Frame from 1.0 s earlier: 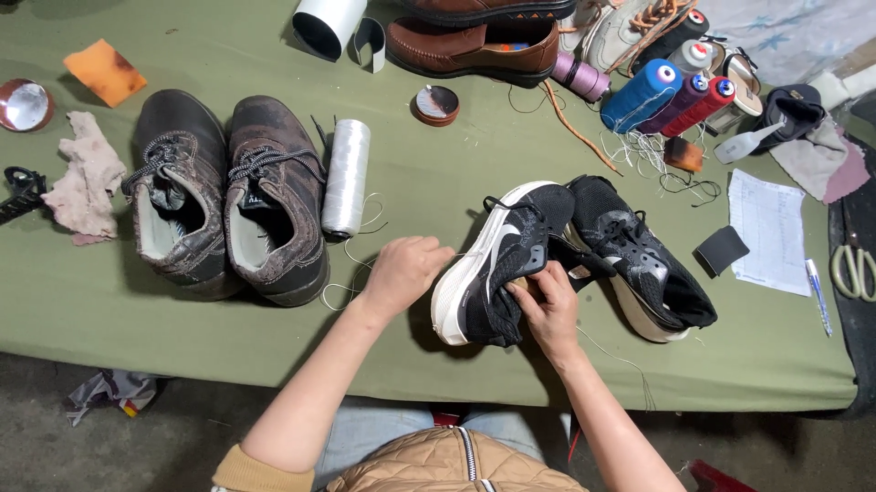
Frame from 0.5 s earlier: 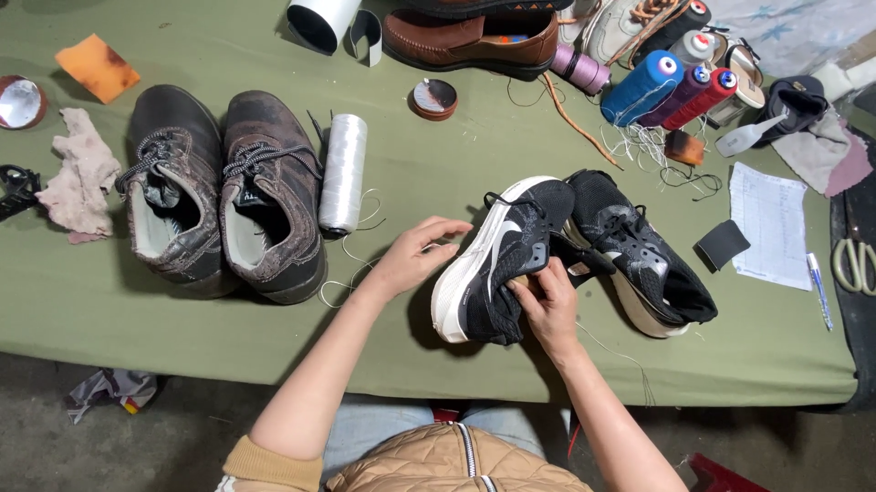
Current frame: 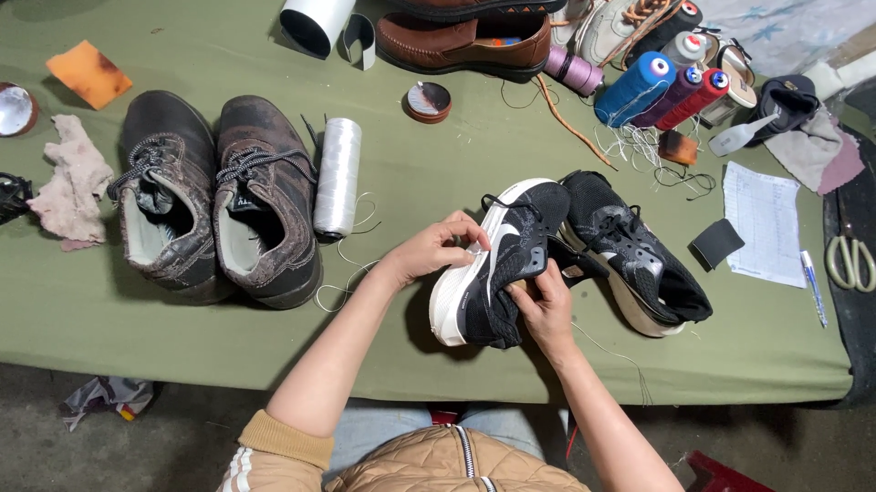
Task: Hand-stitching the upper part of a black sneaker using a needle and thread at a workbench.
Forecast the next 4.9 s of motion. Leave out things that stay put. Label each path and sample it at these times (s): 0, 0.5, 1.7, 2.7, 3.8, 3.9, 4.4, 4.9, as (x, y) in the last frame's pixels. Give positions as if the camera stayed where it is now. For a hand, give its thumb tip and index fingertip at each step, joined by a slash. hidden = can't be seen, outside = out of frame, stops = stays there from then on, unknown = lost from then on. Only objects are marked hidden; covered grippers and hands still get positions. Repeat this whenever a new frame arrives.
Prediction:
left hand: (472, 262)/(487, 248) (465, 263)/(473, 245) (469, 256)/(469, 247) (473, 256)/(479, 242) (464, 252)/(466, 244) (463, 249)/(462, 243) (461, 247)/(484, 213) (479, 262)/(482, 248)

